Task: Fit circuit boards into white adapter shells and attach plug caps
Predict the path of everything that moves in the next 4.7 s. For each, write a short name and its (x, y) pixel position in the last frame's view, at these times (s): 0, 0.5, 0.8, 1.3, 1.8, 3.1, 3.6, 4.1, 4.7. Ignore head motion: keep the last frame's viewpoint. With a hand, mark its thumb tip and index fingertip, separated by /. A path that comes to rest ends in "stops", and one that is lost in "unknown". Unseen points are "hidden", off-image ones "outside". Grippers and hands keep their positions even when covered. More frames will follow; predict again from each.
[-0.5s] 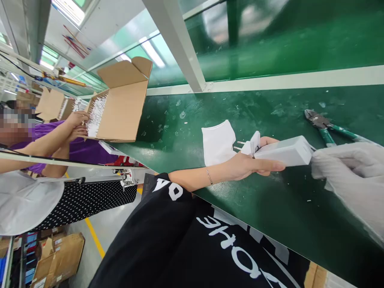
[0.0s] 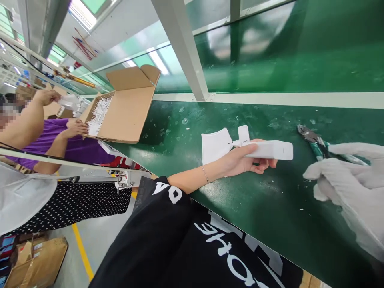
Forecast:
white adapter shell with attached plug cap: (268, 150) (260, 152) (262, 156) (265, 162) (265, 161) (272, 164) (271, 161) (262, 167) (262, 171)
dark metal tweezers: hidden (381, 189) outside (371, 210) (350, 217) (350, 226) (310, 224) (376, 193) (299, 174)
left hand: (257, 145)/(275, 151) (251, 139)/(276, 155) (250, 136)/(277, 157) (258, 136)/(277, 158) (262, 141)/(277, 158) (263, 150)/(280, 165) (270, 154)/(275, 161) (249, 150)/(271, 168) (247, 154)/(273, 170)

